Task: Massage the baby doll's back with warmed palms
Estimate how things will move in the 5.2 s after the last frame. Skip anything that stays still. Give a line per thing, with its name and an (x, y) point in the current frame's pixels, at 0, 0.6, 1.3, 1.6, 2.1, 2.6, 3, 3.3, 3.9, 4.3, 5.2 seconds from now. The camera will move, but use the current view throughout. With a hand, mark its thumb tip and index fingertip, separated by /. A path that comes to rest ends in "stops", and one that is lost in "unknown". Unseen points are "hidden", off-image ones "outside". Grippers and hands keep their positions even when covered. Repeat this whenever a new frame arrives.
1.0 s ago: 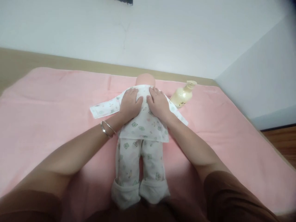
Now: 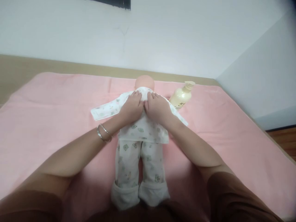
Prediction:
left hand: (141, 100)/(142, 95) (139, 104)/(142, 107) (139, 101)/(142, 103) (140, 100)/(142, 95) (139, 98)/(140, 93) (139, 98)/(140, 94) (139, 99)/(140, 96) (139, 101)/(140, 98) (142, 103)/(144, 105) (139, 97)/(139, 94) (140, 101)/(142, 102)
right hand: (146, 101)/(148, 96) (146, 100)/(147, 91) (145, 98)/(147, 92) (145, 100)/(145, 93) (143, 101)/(146, 91) (144, 99)/(145, 91) (144, 99)/(146, 90) (144, 102)/(147, 93) (146, 97)/(148, 92) (145, 104)/(143, 98) (145, 98)/(147, 93)

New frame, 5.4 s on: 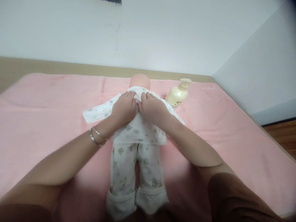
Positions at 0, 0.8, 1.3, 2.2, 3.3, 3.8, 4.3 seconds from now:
left hand: (133, 99)/(137, 101) (133, 99)/(136, 94) (133, 99)/(136, 95) (131, 101)/(131, 92) unknown

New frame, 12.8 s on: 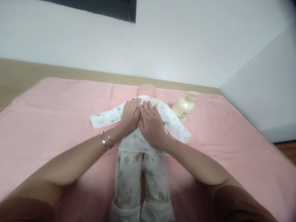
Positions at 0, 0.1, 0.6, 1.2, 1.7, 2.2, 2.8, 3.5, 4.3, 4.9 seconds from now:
left hand: (138, 107)/(142, 101) (138, 106)/(142, 101) (138, 107)/(142, 101) (138, 107)/(142, 102) (140, 108)/(142, 100) (141, 107)/(143, 101) (140, 107)/(140, 99) (143, 110)/(143, 101) (146, 114)/(146, 103) (142, 107)/(141, 98)
right hand: (141, 116)/(139, 105) (142, 115)/(139, 104) (141, 120)/(140, 106) (140, 121)/(140, 107) (145, 110)/(146, 100) (144, 117)/(138, 102) (143, 114)/(138, 104) (148, 108)/(143, 100) (150, 105)/(147, 97) (145, 114)/(143, 103)

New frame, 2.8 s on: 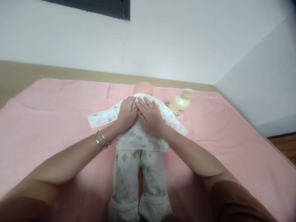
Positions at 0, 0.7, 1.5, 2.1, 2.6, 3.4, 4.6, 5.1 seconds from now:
left hand: (137, 106)/(137, 98) (140, 109)/(140, 100) (143, 113)/(142, 102) (139, 106)/(138, 97) (139, 107)/(137, 98) (134, 103)/(133, 97) (143, 113)/(143, 103) (139, 108)/(141, 102)
right hand: (140, 113)/(135, 103) (145, 106)/(140, 99) (146, 104)/(144, 96) (142, 113)/(139, 102) (146, 106)/(144, 97) (136, 120)/(136, 108) (149, 104)/(149, 96) (144, 110)/(144, 101)

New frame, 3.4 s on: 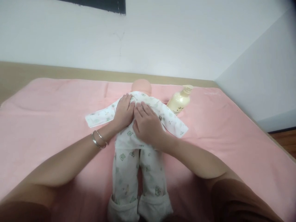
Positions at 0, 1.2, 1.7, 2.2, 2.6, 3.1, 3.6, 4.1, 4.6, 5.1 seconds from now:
left hand: (132, 102)/(131, 96) (141, 112)/(141, 102) (137, 107)/(139, 100) (138, 106)/(138, 97) (137, 105)/(138, 97) (136, 105)/(138, 98) (136, 106)/(136, 99) (136, 109)/(140, 103) (138, 108)/(139, 100) (138, 107)/(136, 98)
right hand: (134, 120)/(134, 107) (147, 102)/(147, 94) (143, 108)/(143, 99) (141, 113)/(144, 103) (142, 109)/(141, 98) (141, 109)/(141, 98) (142, 109)/(146, 99) (142, 108)/(146, 99) (142, 108)/(146, 100) (142, 109)/(143, 102)

